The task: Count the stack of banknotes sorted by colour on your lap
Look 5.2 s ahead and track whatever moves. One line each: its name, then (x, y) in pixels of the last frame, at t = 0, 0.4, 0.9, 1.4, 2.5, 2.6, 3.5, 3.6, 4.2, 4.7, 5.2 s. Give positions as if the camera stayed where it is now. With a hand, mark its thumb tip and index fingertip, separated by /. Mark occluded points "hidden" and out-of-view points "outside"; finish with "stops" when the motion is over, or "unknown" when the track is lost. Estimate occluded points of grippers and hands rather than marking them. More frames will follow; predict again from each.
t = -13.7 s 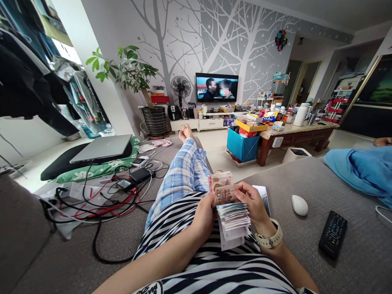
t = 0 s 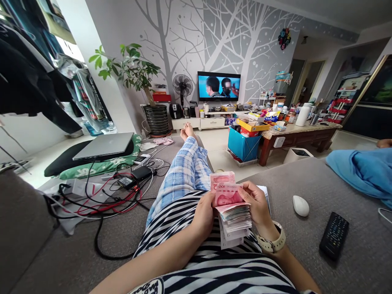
right hand: (239, 189)/(238, 194) (242, 188)/(242, 197) (240, 185)/(246, 196) (242, 185)/(244, 198) (244, 185)/(243, 195) (245, 185)/(244, 195) (241, 184)/(243, 195) (241, 184)/(244, 196) (243, 186)/(243, 196) stops

